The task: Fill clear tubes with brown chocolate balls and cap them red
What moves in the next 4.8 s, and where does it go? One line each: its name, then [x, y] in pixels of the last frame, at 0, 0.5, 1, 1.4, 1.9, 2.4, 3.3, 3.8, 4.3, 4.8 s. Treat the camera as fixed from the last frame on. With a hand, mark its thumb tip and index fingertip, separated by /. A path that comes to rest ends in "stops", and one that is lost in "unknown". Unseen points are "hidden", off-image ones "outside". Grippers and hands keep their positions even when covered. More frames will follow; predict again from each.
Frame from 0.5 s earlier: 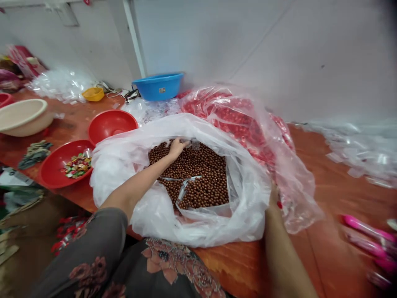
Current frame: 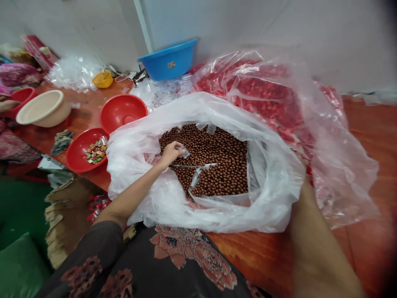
clear plastic tube: [184, 152] [186, 152] [202, 153] [205, 155] [202, 155] [205, 175] [199, 186] [197, 187] [196, 197] [196, 204]
red flip cap: hidden hidden [335, 201] [276, 195] [239, 187] [235, 173] [215, 181] [203, 183] [200, 189] [197, 195]
left hand: [185, 151]/[183, 147] [190, 153]/[194, 143] [205, 158]/[206, 154] [207, 158]/[210, 153] [203, 158]/[204, 151] [205, 179]/[209, 170] [200, 190]/[206, 181] [198, 190]/[203, 181] [192, 172]/[207, 179] [196, 184]/[205, 185]

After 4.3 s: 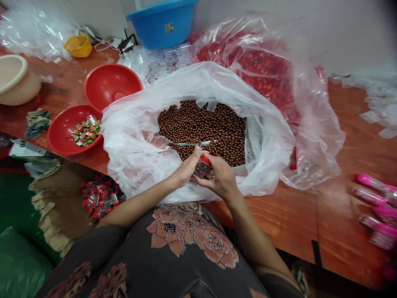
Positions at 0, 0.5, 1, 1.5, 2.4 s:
left hand: [198, 145]/[211, 152] [201, 157]/[209, 158] [203, 161]/[210, 158] [198, 150]/[210, 152] [200, 149]/[212, 156]
right hand: [197, 174]/[205, 153] [196, 181]/[198, 161] [197, 185]/[197, 165] [208, 172]/[201, 160] [214, 160]/[213, 149]

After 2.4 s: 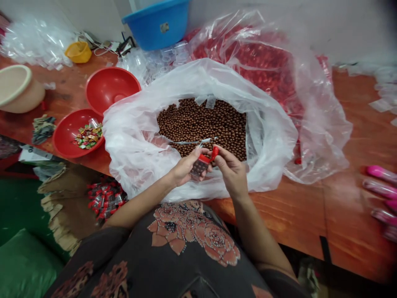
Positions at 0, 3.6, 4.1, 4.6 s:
clear plastic tube: hidden [198, 123] [208, 120] [215, 128]
left hand: [200, 147]/[212, 154] [196, 126]/[200, 123] [207, 125]/[205, 123] [218, 138]/[218, 128]

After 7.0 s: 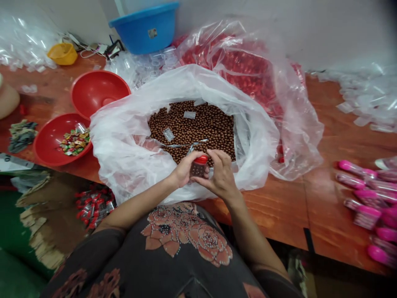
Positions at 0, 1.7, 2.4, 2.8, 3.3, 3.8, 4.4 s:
clear plastic tube: [169, 134] [171, 130] [198, 131] [213, 130] [216, 132] [212, 152] [206, 167]
red flip cap: hidden [301, 159] [237, 160] [230, 156] [236, 151] [223, 146] [208, 158]
left hand: [201, 152]/[208, 160] [177, 131]/[174, 127] [198, 134]/[200, 131] [212, 133]/[213, 130] [216, 135]/[216, 130] [210, 157]/[212, 150] [205, 146]/[211, 156]
right hand: [194, 176]/[207, 152] [314, 154]/[299, 154] [236, 161]/[236, 154] [232, 156]/[233, 150] [240, 149]/[240, 142] [225, 151]/[223, 142] [199, 171]/[207, 151]

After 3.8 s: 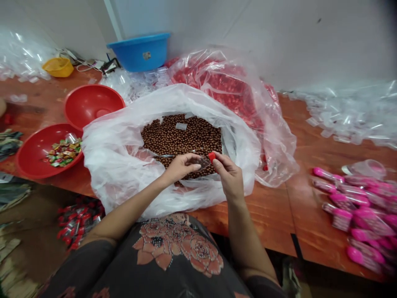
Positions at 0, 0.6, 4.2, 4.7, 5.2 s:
clear plastic tube: [202, 162] [196, 177] hidden hidden hidden
red flip cap: [212, 156] [198, 167] hidden hidden hidden
clear plastic tube: [181, 126] [181, 126] [187, 142] [195, 141] [196, 144]
left hand: [201, 167]/[202, 160] [195, 156]/[202, 166] [188, 140]/[187, 141] [196, 142]/[196, 142] [196, 149]/[196, 144]
right hand: [213, 161]/[212, 152] [190, 180]/[197, 161] [252, 138]/[254, 139] unknown

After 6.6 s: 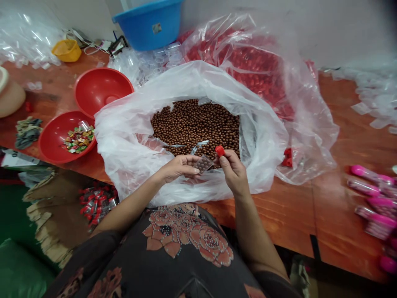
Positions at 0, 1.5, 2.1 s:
red flip cap: [220, 151] [211, 157] [207, 161]
right hand: [221, 158]/[216, 153] [217, 157]/[211, 152] [199, 177]/[205, 155]

